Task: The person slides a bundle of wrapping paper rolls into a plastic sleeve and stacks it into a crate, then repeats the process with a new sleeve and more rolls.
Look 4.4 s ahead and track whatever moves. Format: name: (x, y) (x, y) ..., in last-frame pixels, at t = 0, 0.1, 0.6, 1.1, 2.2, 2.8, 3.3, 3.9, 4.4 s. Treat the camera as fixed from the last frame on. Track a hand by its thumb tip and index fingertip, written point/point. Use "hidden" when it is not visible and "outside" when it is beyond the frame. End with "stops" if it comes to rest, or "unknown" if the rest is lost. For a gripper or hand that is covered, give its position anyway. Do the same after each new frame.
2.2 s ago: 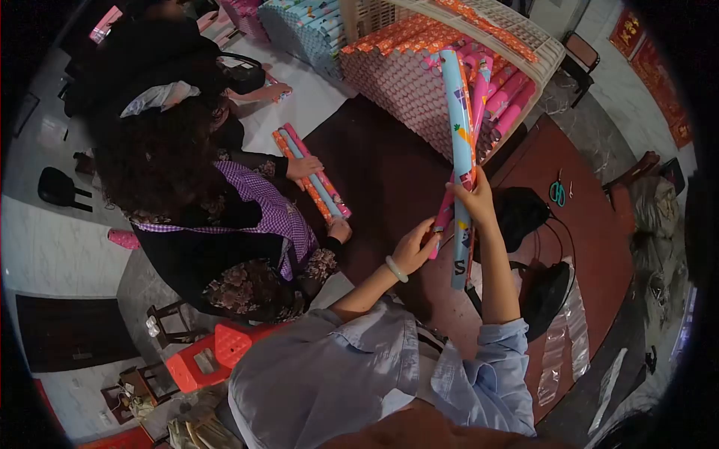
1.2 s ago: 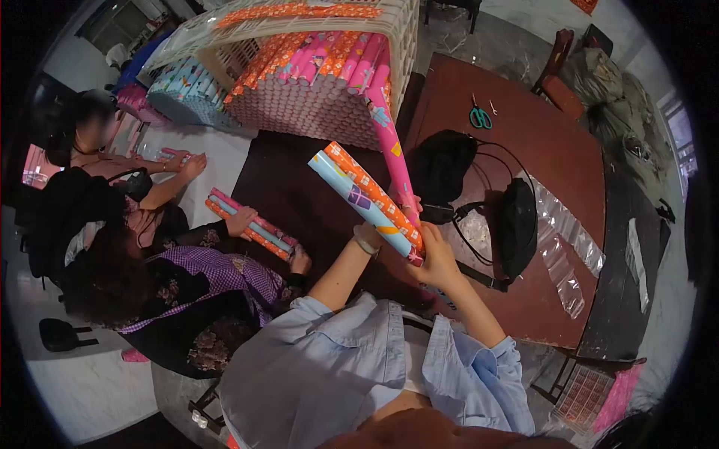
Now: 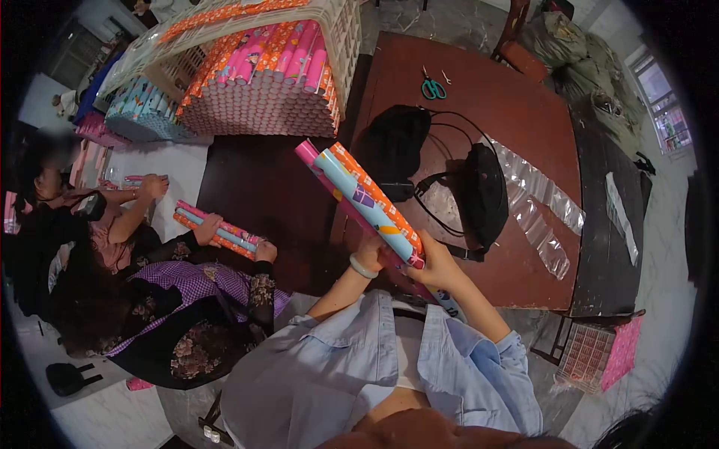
bundle of pink, blue and orange wrapping paper rolls: (393, 236) (395, 237) (399, 237) (388, 235) (396, 236) (397, 237) (459, 270) (548, 309) (573, 274)
left hand: (384, 233)/(395, 220) (385, 236)/(398, 219) (392, 239)/(404, 218) (385, 227)/(394, 215) (383, 238)/(395, 219) (386, 239)/(399, 223) (447, 263)/(459, 250) (545, 303)/(548, 288) (569, 270)/(568, 261)
right hand: (406, 269)/(412, 238) (407, 273)/(412, 240) (405, 271)/(412, 237) (402, 265)/(406, 243) (419, 249)/(423, 230) (423, 251)/(425, 238) (474, 286)/(475, 274) (545, 332)/(557, 308) (574, 296)/(581, 276)

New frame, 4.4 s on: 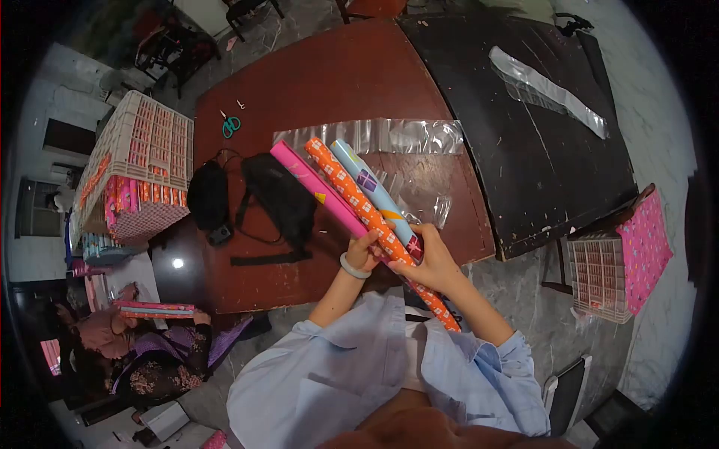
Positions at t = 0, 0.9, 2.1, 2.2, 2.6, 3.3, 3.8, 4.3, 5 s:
bundle of pink, blue and orange wrapping paper rolls: (386, 233) (429, 205) (402, 187) (402, 194) (406, 210) (409, 222) (401, 223) (401, 224) (410, 224)
left hand: (371, 233)/(381, 217) (409, 206)/(407, 194) (355, 199)/(372, 193) (358, 192)/(376, 187) (388, 197)/(398, 195) (391, 214)/(399, 202) (380, 217)/(393, 206) (380, 216)/(395, 207) (348, 219)/(367, 199)
right hand: (395, 266)/(413, 227) (450, 199)/(446, 187) (417, 204)/(416, 176) (419, 212)/(417, 183) (417, 231)/(412, 202) (420, 238)/(415, 214) (411, 241)/(405, 216) (409, 238)/(406, 213) (420, 241)/(416, 219)

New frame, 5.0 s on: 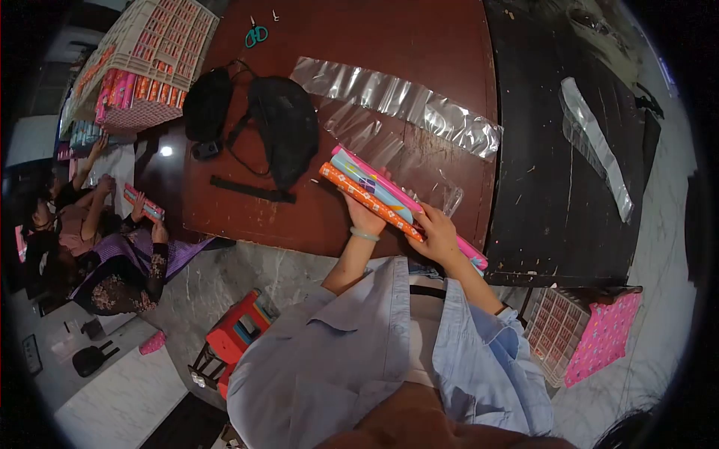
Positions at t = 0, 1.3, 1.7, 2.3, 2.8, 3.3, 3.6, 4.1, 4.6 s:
bundle of pink, blue and orange wrapping paper rolls: (409, 214) (436, 236) (438, 237) (444, 239) (451, 239) (487, 244) (496, 242) stops
left hand: (346, 183)/(374, 169) (352, 214)/(344, 190) (371, 239)/(383, 198) (375, 236)/(386, 199) (395, 242)/(400, 206) (434, 247)/(441, 214) (442, 247)/(450, 216) (417, 251)/(417, 209) (428, 219)/(416, 195)
right hand: (412, 235)/(416, 212) (442, 254)/(435, 232) (443, 253)/(436, 230) (443, 251)/(443, 231) (456, 254)/(457, 236) (461, 254)/(464, 226) (453, 250)/(460, 219) (457, 248)/(461, 222) unknown

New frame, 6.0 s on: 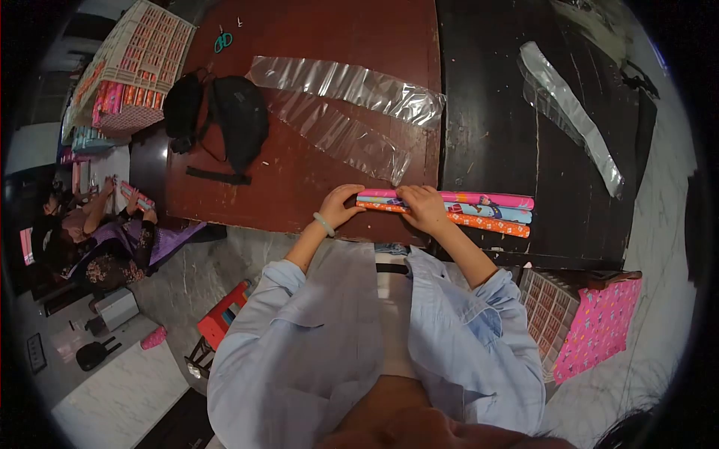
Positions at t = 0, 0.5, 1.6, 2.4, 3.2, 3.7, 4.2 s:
bundle of pink, blue and orange wrapping paper rolls: (446, 209) (483, 218) (464, 195) (447, 200) (442, 215) (444, 212) (435, 207)
clear plastic sleeve: (339, 135) (341, 135) (320, 136) (307, 150) (310, 167) (307, 166) (318, 170)
left hand: (363, 210)/(363, 187) (402, 179)/(394, 166) (372, 171)/(372, 166) (369, 182)/(374, 156) (386, 222)/(389, 195) (385, 221)/(390, 194) (398, 219)/(408, 187)
right hand: (407, 213)/(401, 192) (447, 217)/(447, 196) (423, 188)/(424, 171) (405, 193)/(406, 175) (398, 217)/(397, 194) (472, 231)/(477, 198) (479, 231)/(483, 203)

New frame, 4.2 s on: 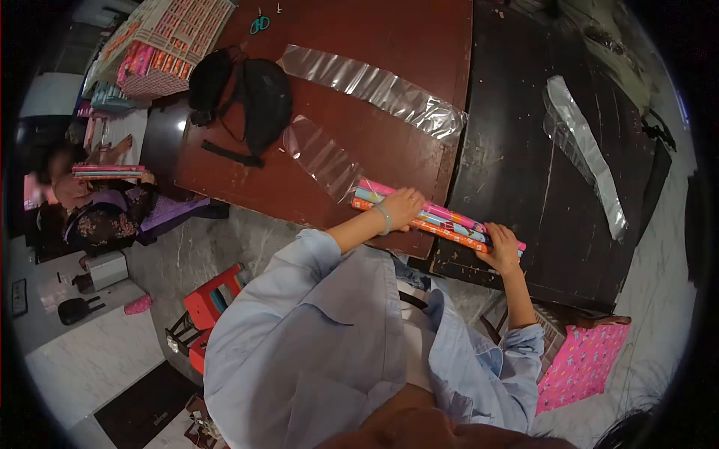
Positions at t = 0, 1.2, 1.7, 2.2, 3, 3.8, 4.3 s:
bundle of pink, blue and orange wrapping paper rolls: (440, 221) (435, 207) (427, 212) (436, 215) (439, 213) stops
clear plastic sleeve: (331, 166) (405, 195) (409, 203) (436, 215) (440, 213) (451, 212) (458, 215)
left hand: (403, 226)/(417, 197) (427, 224)/(437, 194) (434, 230)/(448, 201) (436, 233)/(450, 199) (437, 231)/(448, 196) (429, 226)/(445, 191) (440, 225)/(448, 184)
right hand: (480, 251)/(488, 224) (472, 238)/(480, 214) (482, 244)/(493, 217) (506, 260)/(505, 254) (498, 233)/(499, 235) (535, 230)/(526, 224) (545, 235)/(538, 227)

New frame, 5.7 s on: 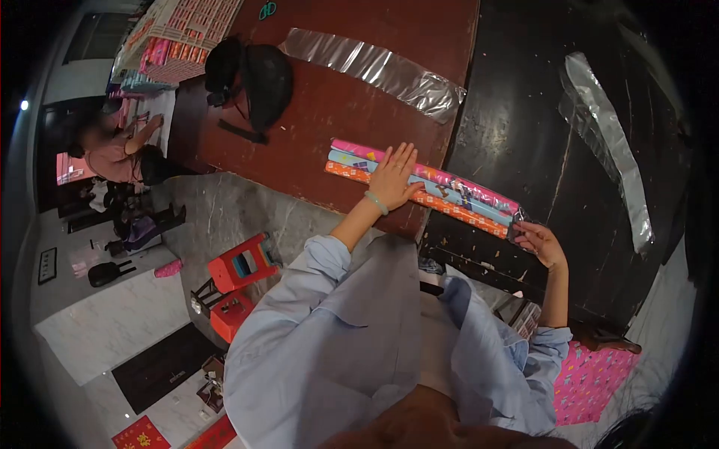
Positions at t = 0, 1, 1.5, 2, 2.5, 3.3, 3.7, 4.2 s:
right hand: (526, 233)/(519, 224) (518, 215)/(514, 218) (516, 216)/(513, 217) (511, 231)/(509, 232) stops

